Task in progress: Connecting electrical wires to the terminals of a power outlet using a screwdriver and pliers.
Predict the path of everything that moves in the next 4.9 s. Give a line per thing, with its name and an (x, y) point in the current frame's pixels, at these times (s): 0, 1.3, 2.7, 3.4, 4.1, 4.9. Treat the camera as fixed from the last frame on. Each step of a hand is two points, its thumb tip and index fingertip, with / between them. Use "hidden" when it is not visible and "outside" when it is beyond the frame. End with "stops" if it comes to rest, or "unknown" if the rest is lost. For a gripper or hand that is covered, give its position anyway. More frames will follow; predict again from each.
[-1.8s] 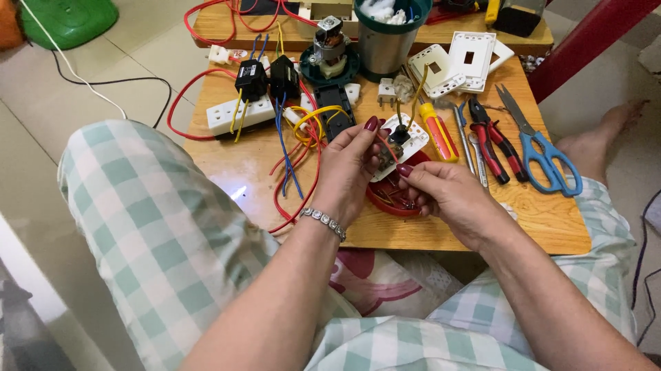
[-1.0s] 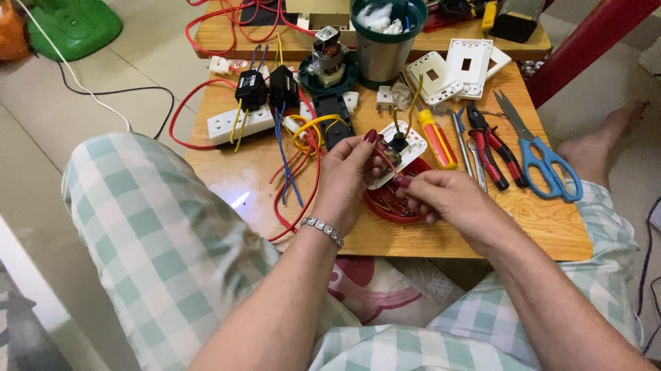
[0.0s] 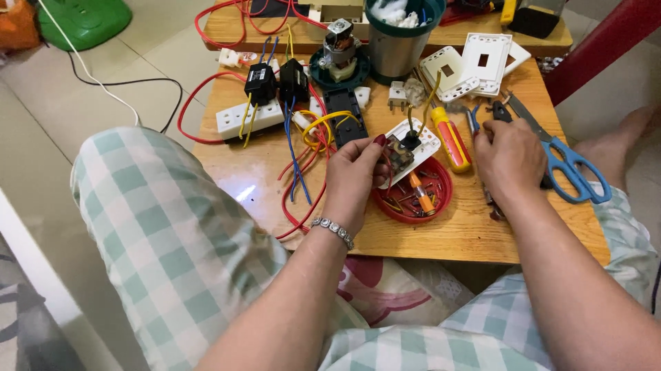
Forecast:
short red wire: (390, 165) hidden (410, 199) (406, 196) (408, 199) hidden
short blue wire: (474, 121) (476, 114) (456, 167) (427, 172) (428, 175) (431, 169)
left hand: (377, 145)/(382, 144) (359, 144)/(365, 141) (410, 168)/(421, 163) (409, 159)/(411, 155) (414, 163)/(414, 159) (416, 150)/(423, 155)
right hand: (482, 133)/(490, 128) (486, 126)/(490, 122) (473, 190)/(460, 187) (441, 193)/(442, 181) (437, 191)/(435, 189) (431, 181)/(421, 186)

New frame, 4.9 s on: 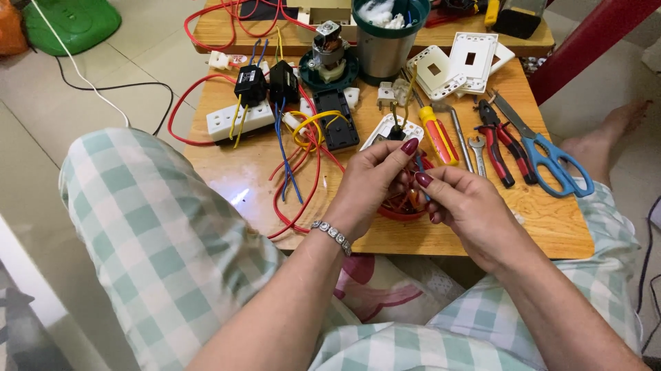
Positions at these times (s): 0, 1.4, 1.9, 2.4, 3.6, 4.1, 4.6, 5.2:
short red wire: hidden (464, 192) (473, 205) (463, 193) (463, 193) (463, 193) hidden hidden
short blue wire: (419, 165) (468, 184) (476, 194) hidden hidden (461, 169) stops
second short blue wire: hidden hidden hidden (504, 127) (431, 155) (412, 144) (419, 149) (423, 162)
white open outlet frame: (501, 57) (501, 57) (525, 103) (488, 105) stops
blue-handled scissors: (542, 149) (542, 149) (546, 126) (533, 119) (536, 151) stops
left hand: (407, 149)/(414, 154) (459, 164)/(462, 170) (465, 173)/(468, 178) (449, 171)/(451, 160) (413, 156)/(418, 156) (389, 132)/(396, 128) (395, 147)/(398, 151) (400, 147)/(407, 145)
right hand: (422, 178)/(412, 184) (493, 103)/(501, 107) (528, 145)/(527, 149) (533, 132)/(523, 136) (449, 171)/(446, 168) (421, 171)/(409, 180) (422, 169)/(429, 143) (437, 170)/(420, 173)

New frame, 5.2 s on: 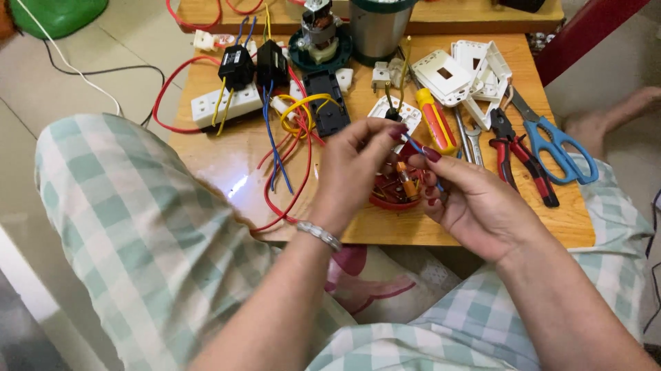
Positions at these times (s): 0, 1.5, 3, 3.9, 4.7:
second short blue wire: (420, 150) (400, 148) (390, 151) (383, 156) (365, 131)
left hand: (395, 134)/(402, 132) (374, 125)/(386, 132) (369, 123)/(378, 130) (374, 140)/(366, 134) (347, 116)/(346, 107)
right hand: (436, 160)/(417, 163) (427, 171)/(421, 180) (411, 176)/(399, 167) (402, 180)/(394, 174) (441, 167)/(430, 161)

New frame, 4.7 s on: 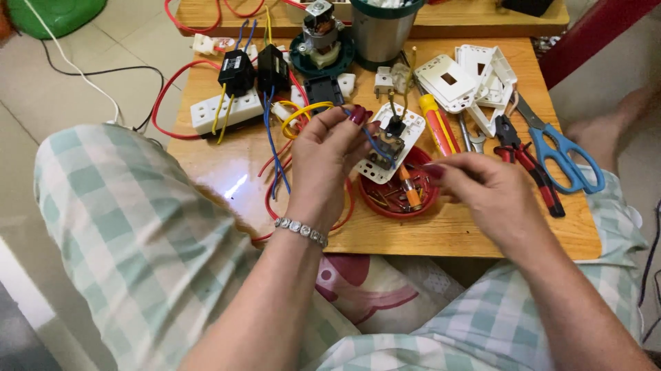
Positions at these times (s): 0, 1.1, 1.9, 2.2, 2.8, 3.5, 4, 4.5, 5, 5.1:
short red wire: hidden hidden (408, 161) (410, 152) (416, 153) (410, 159) (401, 164) (406, 169) (423, 162) (421, 165)
second short blue wire: (369, 137) (381, 183) (373, 190) (373, 202) (376, 197) (378, 199) (374, 205) (377, 208) (378, 201) (379, 196)
left hand: (351, 122)/(349, 112) (402, 148)/(407, 146) (392, 140)/(394, 144) (390, 134)/(403, 145) (399, 136)/(399, 138) (396, 145)/(396, 148) (384, 143)/(386, 147) (392, 147)/(394, 150) (408, 141)/(406, 149) (410, 149)/(407, 156)
right hand: (446, 175)/(435, 168) (432, 183)/(428, 179) (421, 174)/(409, 177) (431, 169)/(420, 172) (434, 167)/(423, 171) (428, 175)/(420, 179) (423, 189)/(413, 192) (425, 188)/(416, 190) (433, 182)/(431, 184) (430, 186)/(425, 186)

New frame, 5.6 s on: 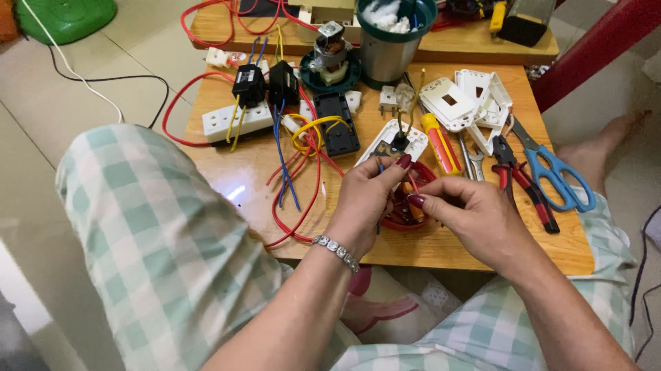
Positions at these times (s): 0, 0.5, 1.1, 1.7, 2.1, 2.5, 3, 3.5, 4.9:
short red wire: (413, 183) (416, 185) (414, 194) (428, 184) (438, 176) hidden hidden hidden hidden
second short blue wire: (380, 196) (391, 172) (389, 181) (390, 208) (391, 227) (396, 200) (411, 211) (456, 184) (442, 156)
left hand: (403, 170)/(405, 172) (409, 172)/(414, 171) (414, 179)/(417, 175) (400, 176)/(415, 183) (401, 164)/(425, 169) (397, 141)/(421, 139) (404, 159)/(430, 163) (366, 160)/(351, 153) (372, 177)/(356, 127)
right hand: (427, 205)/(416, 203) (423, 207)/(416, 208) (422, 211)/(419, 211) (448, 194)/(446, 187) (452, 187)/(451, 180) (405, 207)/(400, 197) (411, 211)/(400, 208) (457, 188)/(451, 176) (434, 176)/(431, 159)

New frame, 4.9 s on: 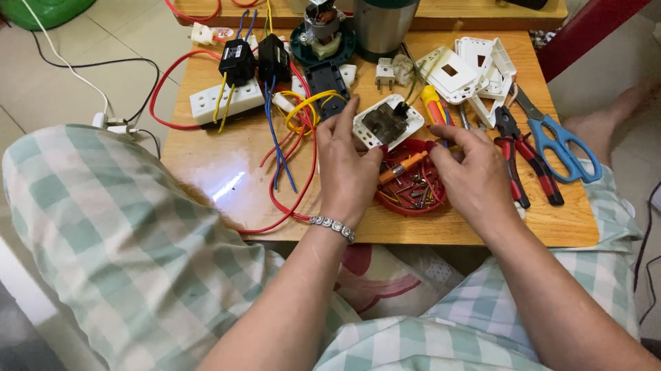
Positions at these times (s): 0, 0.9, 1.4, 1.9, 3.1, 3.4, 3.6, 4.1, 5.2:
white power outlet with yellow wires: (387, 123) (389, 116) (370, 105) (362, 108) (371, 109) stops
small orange screwdriver: (404, 166) (404, 166) (404, 166) (436, 164) stops
left hand: (371, 153)/(352, 100) (376, 140)/(365, 125) (382, 152)/(367, 120) (375, 152)/(361, 118) (365, 146)/(367, 117) (368, 144)/(372, 118) (370, 141)/(371, 121) (366, 147)/(368, 118) (365, 154)/(367, 117)
right hand: (437, 150)/(434, 132) (467, 163)/(457, 148) (434, 167)/(423, 150) (424, 168)/(432, 153) (436, 182)/(423, 165) stops

